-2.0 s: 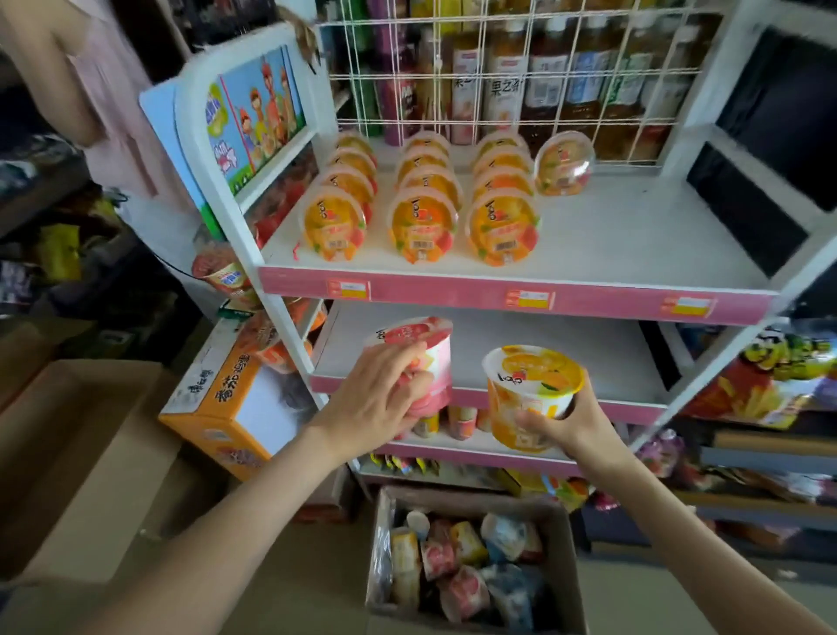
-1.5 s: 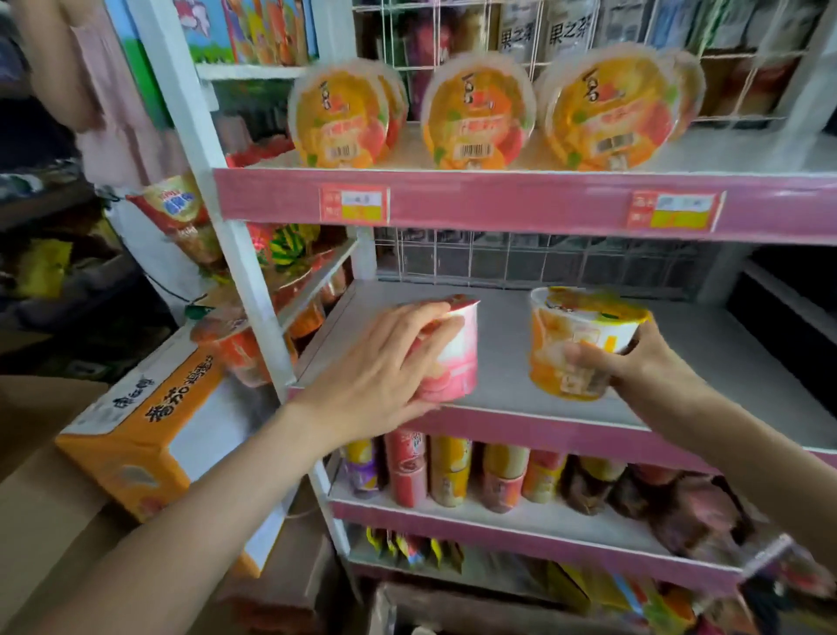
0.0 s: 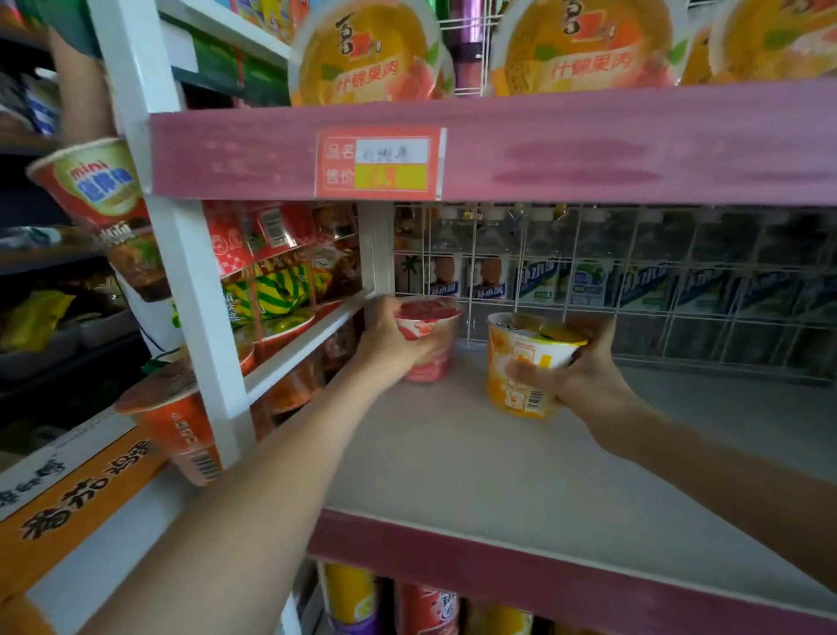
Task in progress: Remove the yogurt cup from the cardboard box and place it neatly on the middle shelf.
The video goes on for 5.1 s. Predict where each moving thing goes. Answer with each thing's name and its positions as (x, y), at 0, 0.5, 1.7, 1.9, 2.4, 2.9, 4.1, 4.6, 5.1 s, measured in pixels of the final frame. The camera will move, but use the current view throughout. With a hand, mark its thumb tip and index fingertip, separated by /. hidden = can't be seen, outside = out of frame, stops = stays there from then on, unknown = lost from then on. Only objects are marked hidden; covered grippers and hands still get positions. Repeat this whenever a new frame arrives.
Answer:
pink yogurt cup: (426, 338) (418, 303) stops
yellow yogurt cup: (530, 365) (419, 378) hidden hidden hidden hidden (388, 343) stops
pink yogurt cup: hidden hidden outside outside outside outside (507, 521) (436, 425) (454, 414)
blue yogurt cup: outside outside outside outside outside outside (756, 480) (526, 347) (500, 332)
left hand: (452, 334)/(412, 308) (404, 326)/(403, 339) outside outside outside outside (611, 606)/(391, 401) (479, 477)/(389, 392) (496, 478)/(409, 372)
right hand: (505, 371)/(557, 322) (388, 409)/(445, 343) outside outside outside outside (714, 500)/(756, 390) (499, 331)/(541, 297) (491, 345)/(521, 302)

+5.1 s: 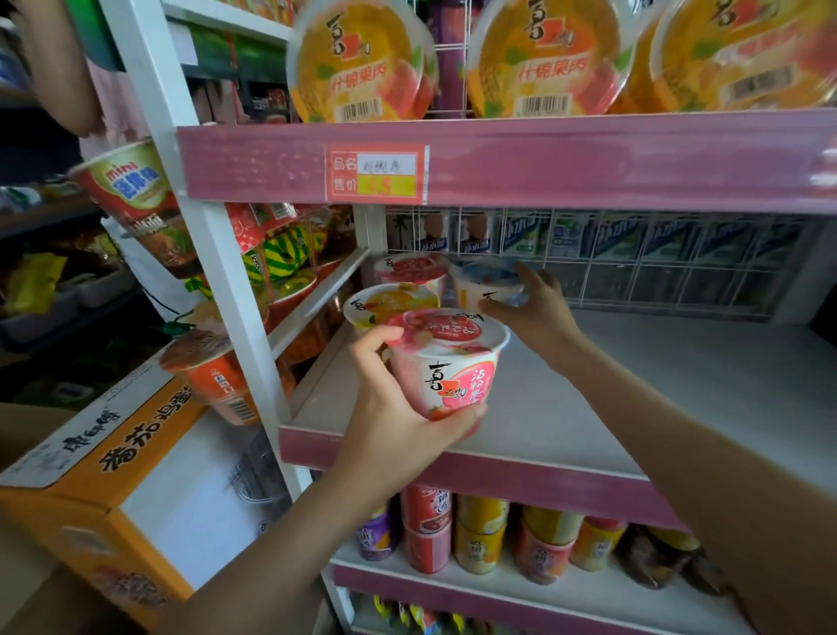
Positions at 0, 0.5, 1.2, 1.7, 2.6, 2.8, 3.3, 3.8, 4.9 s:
yellow yogurt cup: (386, 309) (386, 309) (400, 329) (431, 326) stops
pink yogurt cup: (447, 363) (523, 335) (499, 342) (578, 320) stops
blue yogurt cup: (488, 287) (502, 277) stops
left hand: (481, 408)/(411, 330) (498, 369)/(469, 284) (435, 346)/(361, 290) (502, 506)/(483, 457) outside outside outside outside outside
right hand: (480, 299)/(507, 258) (503, 371)/(495, 337) (483, 389)/(496, 318) (601, 417)/(626, 354) outside outside outside outside outside

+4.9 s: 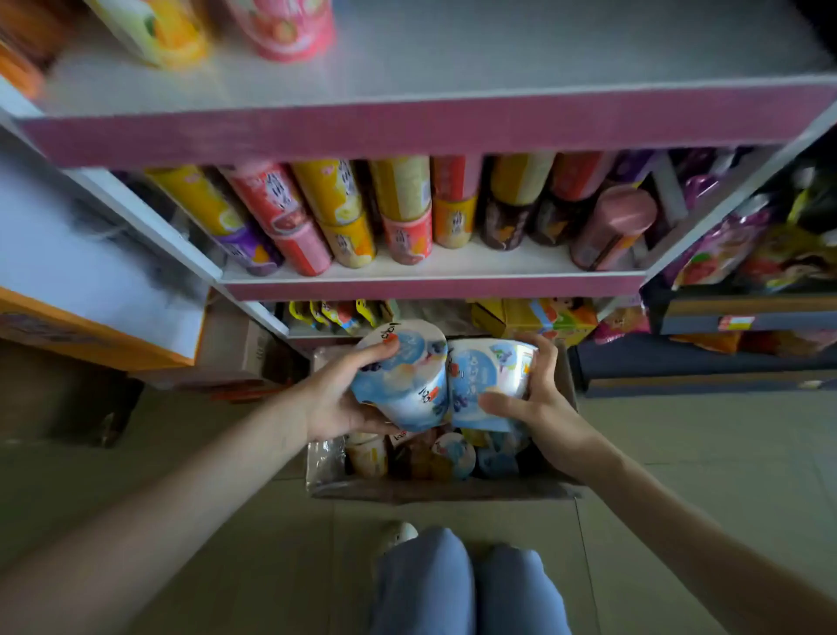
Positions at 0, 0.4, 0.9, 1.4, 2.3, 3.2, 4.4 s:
blue yogurt cup: (403, 374) (251, 243) outside outside outside outside hidden
blue yogurt cup: (489, 384) (579, 324) outside outside outside outside outside
left hand: (400, 348)/(412, 364) (229, 152)/(324, 222) outside outside outside outside (372, 423)/(364, 383)
right hand: (480, 407)/(510, 343) (637, 395)/(725, 74) outside outside outside outside (477, 412)/(492, 381)

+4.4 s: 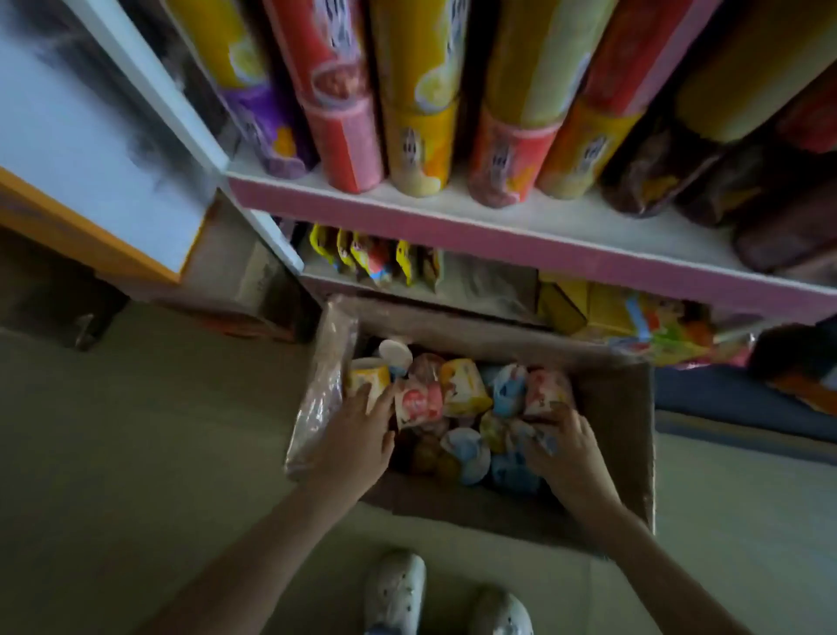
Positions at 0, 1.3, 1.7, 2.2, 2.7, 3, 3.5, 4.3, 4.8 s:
blue yogurt cup: (536, 441) (436, 426) (397, 393) (375, 409) (415, 431) (493, 495) (685, 413) hidden hidden
yellow yogurt cup: (463, 388) (463, 388) (460, 397) (479, 418) (507, 465) (611, 436) outside outside outside
left hand: (393, 425)/(394, 374) (449, 460)/(421, 388) (407, 413)/(375, 361) (387, 437)/(359, 381) (431, 505)/(443, 394) (484, 565)/(534, 337) (739, 527)/(738, 59) unknown
right hand: (522, 443)/(546, 409) (464, 418)/(452, 420) (486, 418)/(475, 381) (515, 428)/(497, 394) (582, 451)/(601, 454) (708, 391)/(672, 369) unknown

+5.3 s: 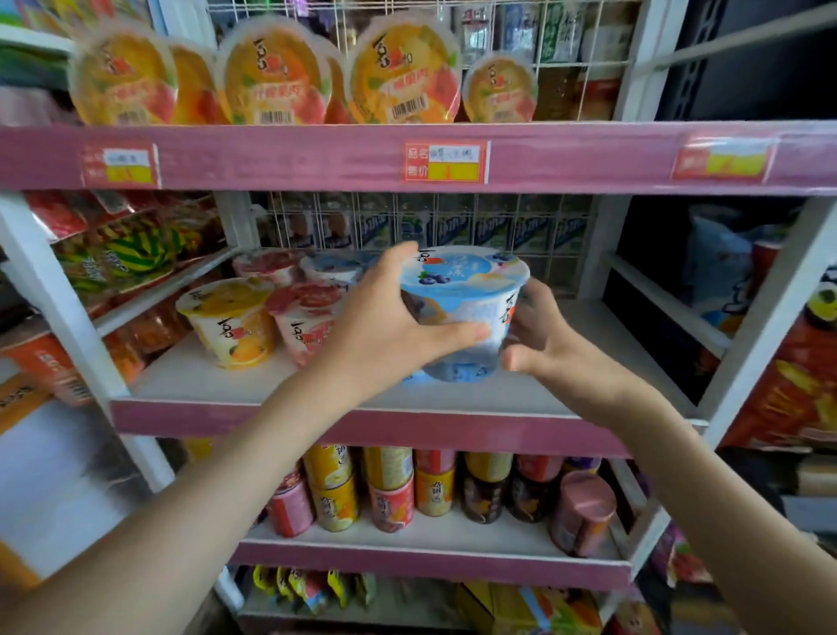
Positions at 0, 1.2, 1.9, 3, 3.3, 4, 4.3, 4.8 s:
blue yogurt cup: (463, 312) (500, 350) stops
left hand: (483, 330)/(423, 236) (452, 463)/(451, 412) outside outside outside outside outside outside
right hand: (478, 348)/(490, 279) (519, 418)/(555, 367) outside outside outside outside outside outside

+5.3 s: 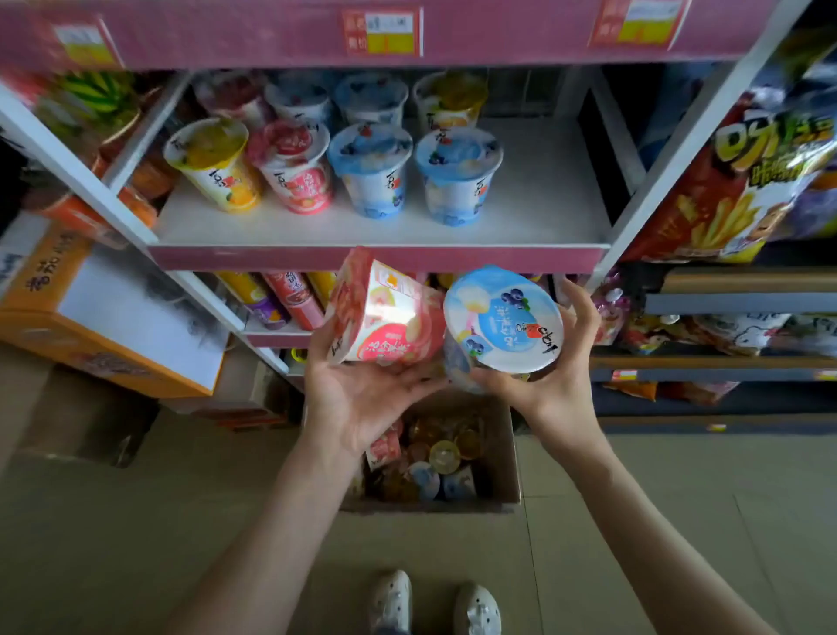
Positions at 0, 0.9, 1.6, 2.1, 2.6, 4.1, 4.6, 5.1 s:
pink yogurt cup: (386, 314) (416, 173) (394, 135) (492, 154) (567, 159) (554, 156) hidden hidden
blue yogurt cup: (502, 326) (547, 166) (539, 108) (536, 101) (531, 91) (531, 91) hidden hidden
left hand: (349, 314)/(417, 314) (398, 142)/(404, 160) (370, 96)/(384, 121) (490, 135)/(497, 136) (481, 163)/(466, 124) (412, 357)/(416, 323) (359, 461)/(343, 424) (360, 483)/(348, 445)
right hand: (472, 371)/(550, 287) (518, 171)/(605, 131) (505, 114)/(570, 98) (522, 187)/(538, 124) (523, 180)/(578, 147) (497, 302)/(530, 262) (408, 450)/(427, 424) (364, 442)/(379, 417)

